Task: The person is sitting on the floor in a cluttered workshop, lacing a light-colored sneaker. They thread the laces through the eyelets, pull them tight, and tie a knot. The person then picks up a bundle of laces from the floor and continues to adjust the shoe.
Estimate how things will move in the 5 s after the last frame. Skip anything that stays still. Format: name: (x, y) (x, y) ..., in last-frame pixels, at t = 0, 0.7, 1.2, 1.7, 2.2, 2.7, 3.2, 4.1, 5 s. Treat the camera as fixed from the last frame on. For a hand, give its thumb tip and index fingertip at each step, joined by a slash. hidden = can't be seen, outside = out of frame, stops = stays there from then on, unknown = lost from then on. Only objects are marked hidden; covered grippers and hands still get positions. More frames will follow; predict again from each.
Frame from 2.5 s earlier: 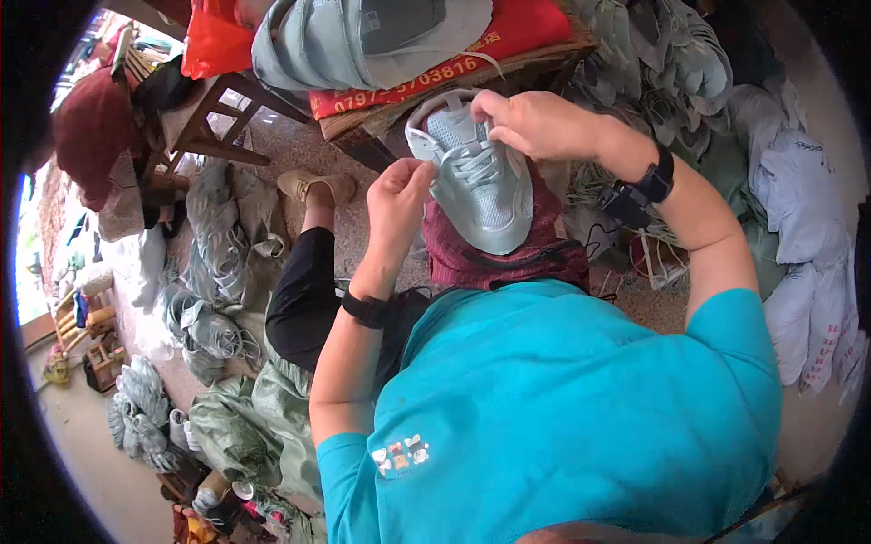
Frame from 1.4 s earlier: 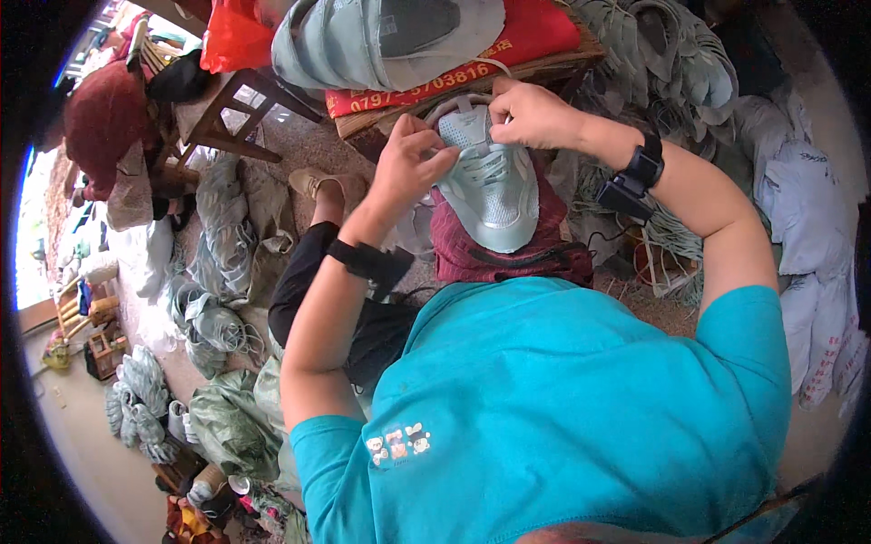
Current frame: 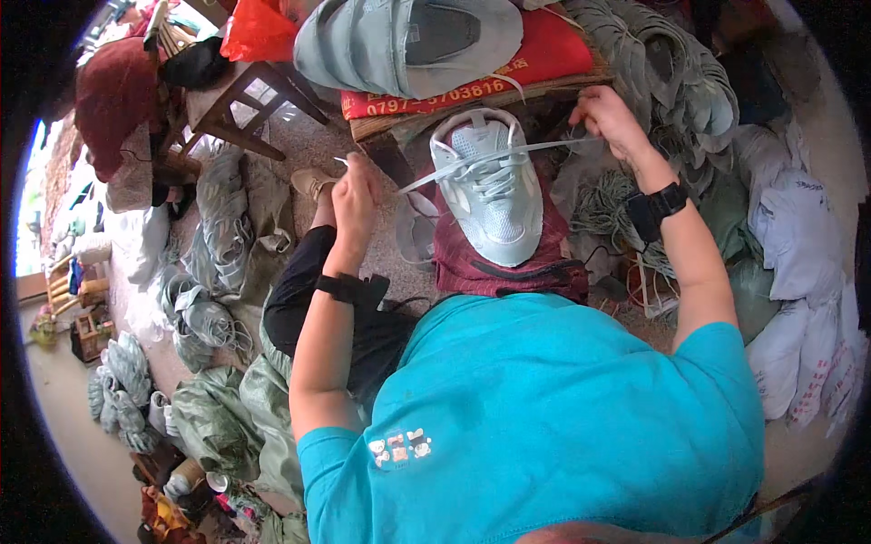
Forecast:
pale blue shoelace: (483, 163) (485, 170) (489, 170) (488, 172) (490, 168) (491, 168) (493, 170) (496, 168) (502, 166)
left hand: (355, 154)/(376, 185) (435, 166)/(437, 176) (455, 157)/(439, 163) (436, 162)/(438, 141) (443, 162)/(444, 151) (460, 151)/(450, 150) (459, 154)/(450, 161) (479, 137)/(469, 142) (445, 277)/(440, 271)
right hand: (577, 101)/(573, 92) (524, 139)/(526, 133) (530, 143)/(515, 125) (526, 138)/(518, 126) (516, 129)/(514, 135) (507, 130)/(511, 136) (507, 127)/(511, 134) (494, 128)/(507, 127) (520, 118)/(514, 109)

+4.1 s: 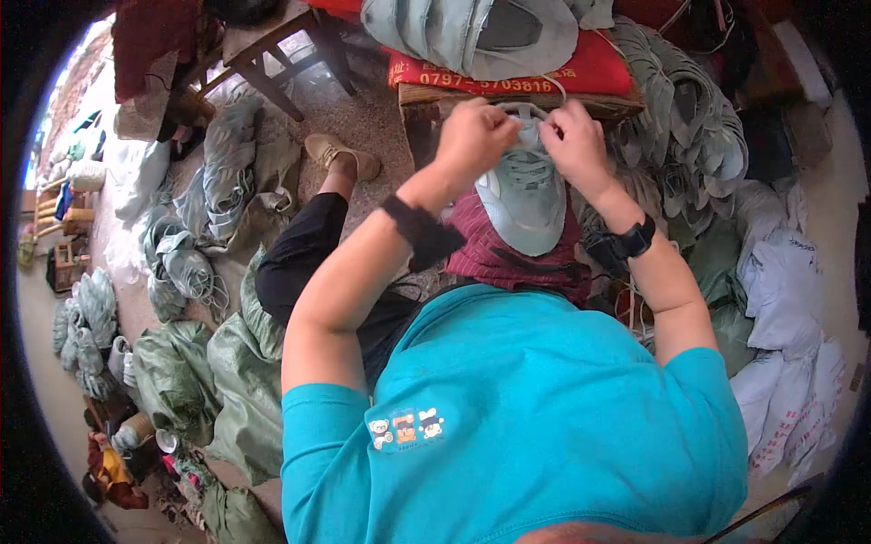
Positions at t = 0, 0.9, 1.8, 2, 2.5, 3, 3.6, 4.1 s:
pale blue sneaker upper: (523, 182) (517, 182) (549, 133) hidden hidden hidden hidden hidden
pale blue sneaker upper: hidden (431, 219) (443, 187) (525, 157) (526, 186) (504, 175) stops
left hand: (521, 127)/(509, 131) (440, 268)/(436, 261) (385, 53)/(390, 111) (419, 58)/(453, 59) (523, 127)/(514, 82) (496, 124)/(490, 93) (492, 128)/(480, 95) (490, 130)/(479, 97)
right hand: (535, 124)/(544, 126) (557, 122)/(552, 113) (512, 186)/(488, 161) (581, 105)/(559, 99) (555, 127)/(561, 109) (547, 174)/(549, 155) (624, 242)/(625, 243) (625, 244)/(626, 245)

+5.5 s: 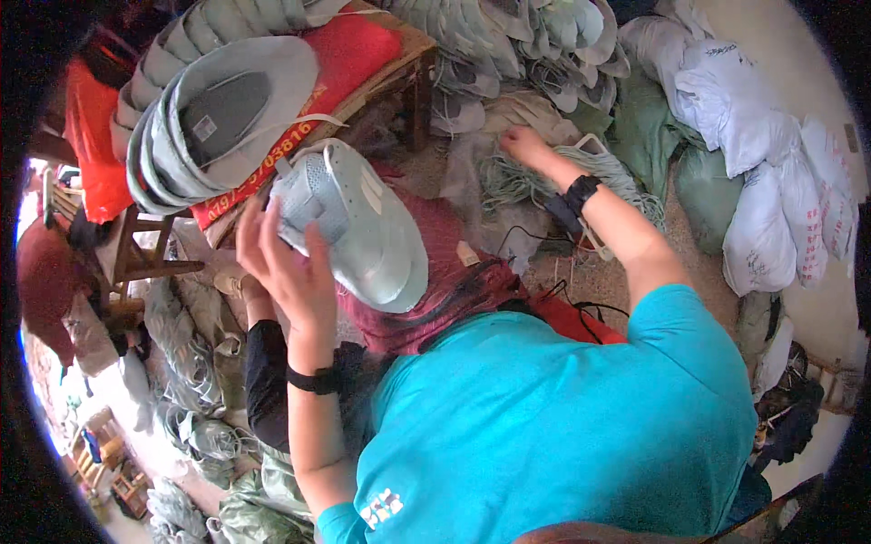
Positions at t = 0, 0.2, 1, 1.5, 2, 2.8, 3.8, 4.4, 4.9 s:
pale blue shoelace: (501, 144) (402, 198) (382, 234) (409, 240) (397, 217) (413, 185) (349, 226) (346, 232) (350, 234)
left hand: (313, 226)/(282, 196) (402, 251)/(362, 185) (363, 252)/(370, 244) (355, 257)/(364, 258) (355, 259)/(367, 257) (341, 300)/(346, 294) (345, 248)/(335, 229) (352, 249)/(340, 231) (355, 245)/(336, 235)
right hand: (497, 147)/(504, 147) (432, 200)/(431, 193) (391, 221)/(385, 217) (476, 182)/(474, 177) (427, 152)/(420, 153) (520, 65)/(514, 59) (369, 214)/(369, 205) (358, 225)/(358, 219) (355, 224)/(355, 215)

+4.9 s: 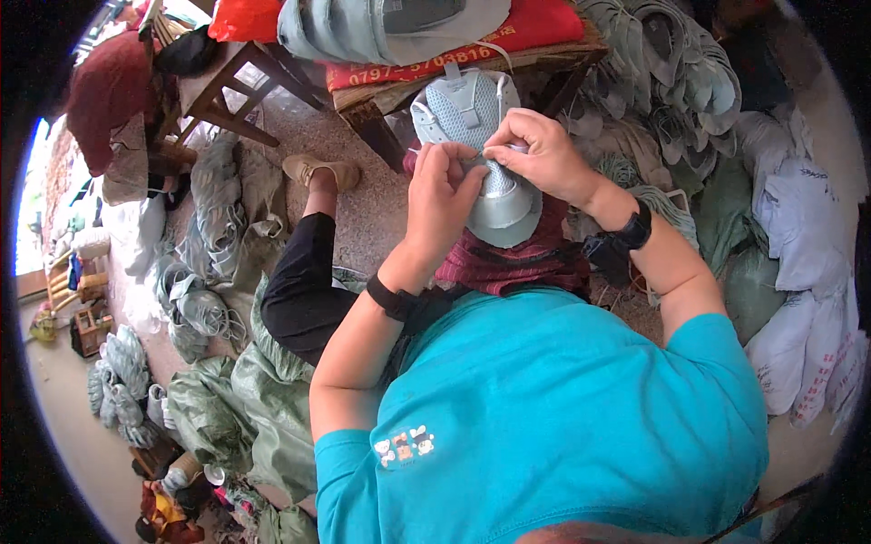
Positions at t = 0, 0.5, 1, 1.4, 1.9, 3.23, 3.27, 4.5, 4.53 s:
pale blue shoelace: (483, 159) (476, 155) (475, 152) (486, 149) (489, 151) (464, 169) (463, 169) (500, 141) (500, 141)
left hand: (480, 172)/(470, 154) (448, 158)/(446, 153) (196, 307)/(192, 291) (334, 176)/(339, 158) (453, 171)/(454, 175) (454, 164)/(445, 151) (456, 163)/(445, 153) (484, 133)/(483, 125) (483, 134)/(482, 126)
right hand: (493, 152)/(496, 145) (493, 153)/(492, 144) (571, 165)/(574, 159) (638, 150)/(629, 139) (654, 182)/(647, 181) (514, 160)/(517, 155) (514, 162)/(517, 157) (524, 149)/(512, 123) (523, 150)/(511, 124)

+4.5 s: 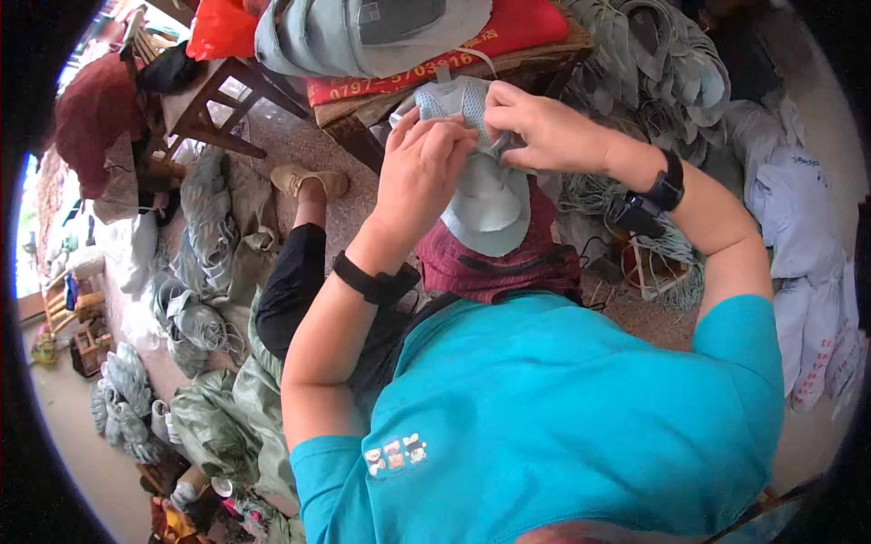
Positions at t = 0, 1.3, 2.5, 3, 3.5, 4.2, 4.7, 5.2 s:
pale blue shoelace: (486, 150) (465, 149) (510, 208) (442, 165) (455, 165) (459, 149) stops
left hand: (468, 144)/(467, 136) (442, 109)/(436, 106) (503, 297)/(499, 334) (337, 84)/(370, 146) (356, 93)/(400, 168) (178, 232)/(181, 241) (288, 192)/(297, 181) (420, 159)/(437, 170)
right hand: (510, 157)/(497, 132) (457, 110)/(446, 110) unknown

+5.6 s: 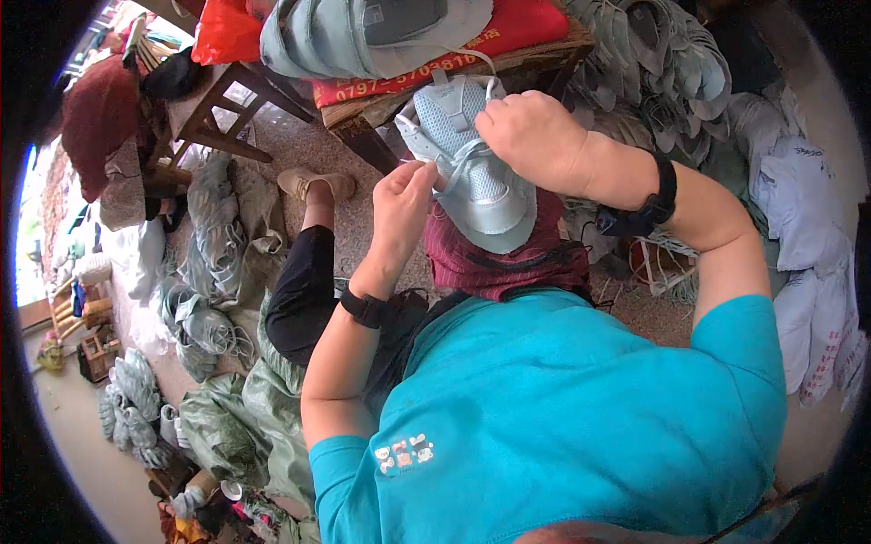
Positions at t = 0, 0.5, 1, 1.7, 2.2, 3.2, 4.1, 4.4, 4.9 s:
pale blue shoelace: (465, 154) (471, 150) (471, 148) (493, 145) (450, 167) (463, 141) (462, 144) (462, 141) (469, 144)
left hand: (431, 166)/(443, 183) (436, 164)/(426, 150) (437, 155)/(425, 149) (471, 161)/(473, 165) (276, 103)/(338, 105) (242, 187)/(253, 176) (196, 242)/(194, 234) (204, 227)/(205, 218) (411, 155)/(424, 158)
right hand: (501, 140)/(499, 132) (510, 127)/(494, 110) (515, 143)/(500, 117) (471, 113)/(485, 114) (384, 84)/(366, 118) (578, 68)/(572, 68) (510, 138)/(505, 127) (520, 112)/(512, 106) (509, 130)/(513, 133)

